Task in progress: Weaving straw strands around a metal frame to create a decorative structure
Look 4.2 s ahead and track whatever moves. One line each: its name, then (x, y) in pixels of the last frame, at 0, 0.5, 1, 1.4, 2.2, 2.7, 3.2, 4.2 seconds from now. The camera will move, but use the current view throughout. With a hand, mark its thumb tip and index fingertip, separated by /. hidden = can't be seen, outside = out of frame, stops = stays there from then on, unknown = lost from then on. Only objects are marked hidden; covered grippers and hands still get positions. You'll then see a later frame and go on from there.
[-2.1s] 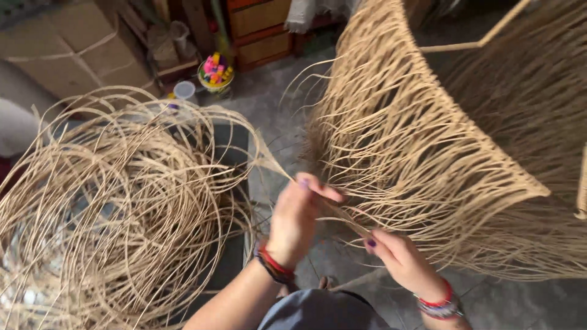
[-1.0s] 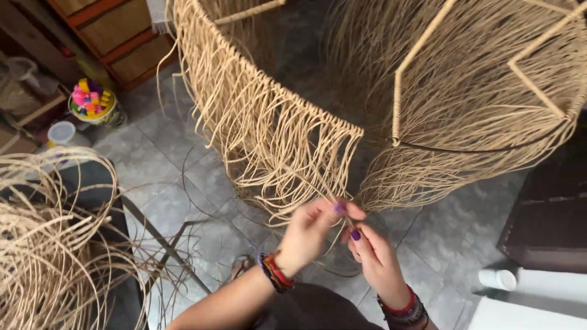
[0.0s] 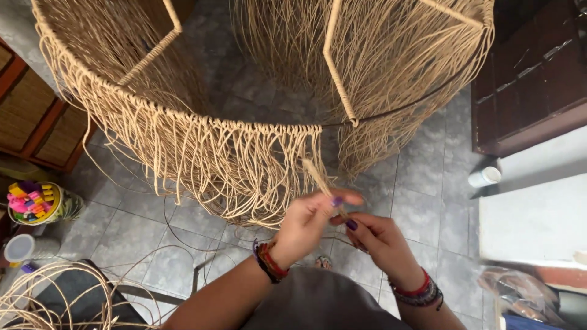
long tan straw strand: (343, 213) (359, 231) (347, 211) (337, 197) (328, 211) (306, 193) (345, 126) (338, 138)
left hand: (333, 195)/(355, 197) (353, 246)/(354, 199) (314, 230)/(312, 195) (263, 214)/(273, 217) (330, 219)/(329, 189) (244, 194)/(253, 190) (306, 203)/(306, 181) (355, 179)/(357, 176)
right hand: (352, 222)/(336, 225) (370, 232)/(365, 235) (389, 213)/(384, 215) (403, 192)/(405, 204) (332, 209)/(341, 217) (358, 195)/(357, 202) (390, 123)/(376, 118) (359, 167)/(345, 164)

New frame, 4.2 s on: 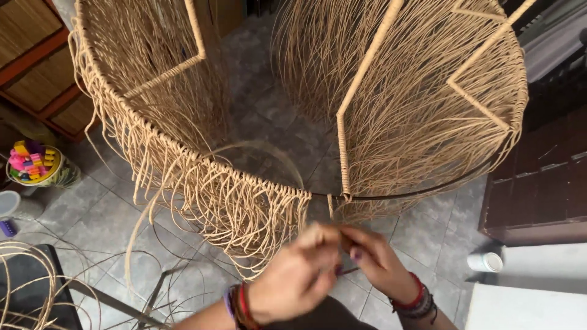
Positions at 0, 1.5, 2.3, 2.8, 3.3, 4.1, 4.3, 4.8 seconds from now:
long tan straw strand: (330, 209) (325, 205) (314, 209) (311, 207) (309, 210) (295, 196) (292, 195) (287, 197)
left hand: (334, 264)/(338, 260) (229, 209)/(225, 215) (240, 211)/(256, 197) (193, 211)/(200, 205) (204, 210)/(185, 209) (277, 144)/(288, 158) (275, 146)/(288, 168) (249, 118)/(252, 156)
right hand: (345, 244)/(333, 235) (337, 225)/(329, 235) (321, 227)/(314, 231) (318, 227)/(307, 226) (316, 228)/(301, 232) (306, 218)/(304, 216) (302, 214)/(292, 227) (294, 225)/(297, 256)

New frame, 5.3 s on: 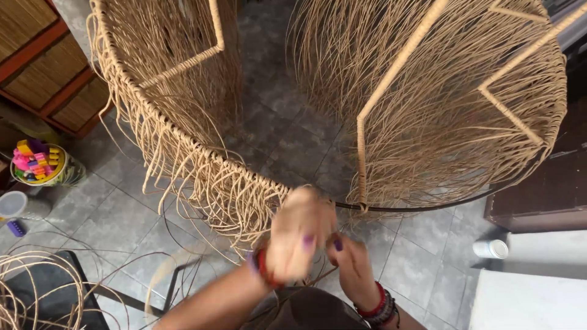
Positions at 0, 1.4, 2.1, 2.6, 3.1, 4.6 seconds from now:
long tan straw strand: (323, 271) (344, 259) hidden hidden hidden hidden
left hand: (313, 222)/(312, 220) (340, 239)/(340, 200) outside/(231, 303) outside outside outside
right hand: (339, 244)/(336, 264) (360, 197)/(349, 185) (277, 328)/(250, 317) outside outside outside

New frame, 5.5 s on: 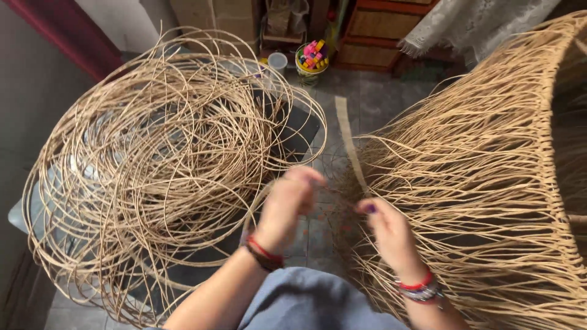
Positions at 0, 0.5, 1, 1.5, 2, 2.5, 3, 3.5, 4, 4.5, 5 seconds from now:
long tan straw strand: (356, 179) (333, 194) (319, 261) (301, 311) (306, 295) (339, 273) (357, 278) (359, 295) (385, 320) outside outside
left hand: (312, 183)/(321, 183) (336, 207)/(342, 217) (324, 263)/(330, 276) (329, 328)/(332, 324) (280, 298)/(297, 305) (280, 248)/(284, 260) (306, 249)/(312, 254) (344, 268)/(351, 290) (387, 312)/(409, 315) outside outside
right hand: (372, 211)/(357, 207) (352, 211)/(341, 204) (355, 274)/(342, 269) (354, 308)/(335, 304) (346, 298)/(330, 294) (396, 320)/(378, 309) (395, 323)/(381, 303) (379, 314)/(364, 304) outside outside outside

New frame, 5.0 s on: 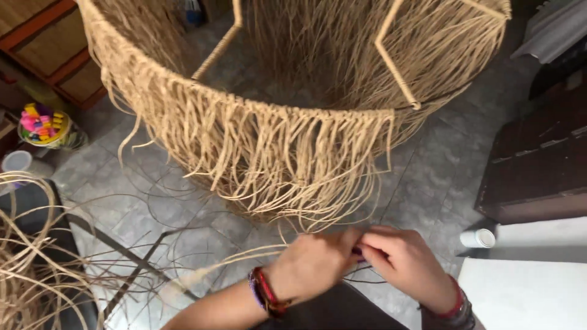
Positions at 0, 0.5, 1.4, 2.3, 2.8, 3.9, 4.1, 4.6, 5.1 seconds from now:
long tan straw strand: (358, 249) (369, 226) (352, 194) (396, 171) (421, 147) (377, 119) (397, 130) (414, 120) (403, 125)
left hand: (356, 258)/(355, 229) (365, 241)/(357, 201) (303, 207)/(306, 210) (366, 188)/(370, 185) (409, 172)/(396, 147) (396, 143)/(379, 135) (401, 147)/(404, 161) (410, 107)/(404, 113) (432, 156)/(410, 141)
right hand: (364, 249)/(365, 255) (394, 229)/(391, 230) (397, 200)/(398, 209) (418, 167)/(421, 170) (440, 128)/(431, 132) (390, 106)/(390, 109) (415, 128)/(411, 104) (414, 131)/(415, 123) (408, 144)/(403, 154)

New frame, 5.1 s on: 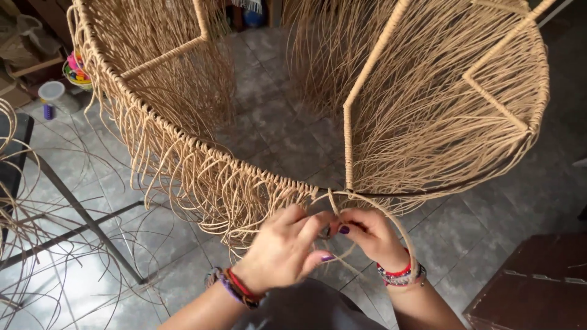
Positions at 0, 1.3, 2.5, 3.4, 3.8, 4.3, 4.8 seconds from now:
long tan straw strand: (334, 204) (317, 204) (286, 195) (270, 203) (271, 202) (226, 205) (260, 261)
left hand: (324, 257)/(327, 225) (210, 191)/(220, 182) (276, 166)/(273, 174) (231, 103)/(237, 144) (220, 218)/(251, 232) (197, 234)/(211, 256) (266, 244)/(280, 243)
right hand: (340, 225)/(332, 233) (321, 229)/(316, 231) (297, 216)/(297, 210) (276, 230)/(283, 260) (277, 237)/(277, 252) (272, 207)/(268, 191) (270, 190)/(274, 186)

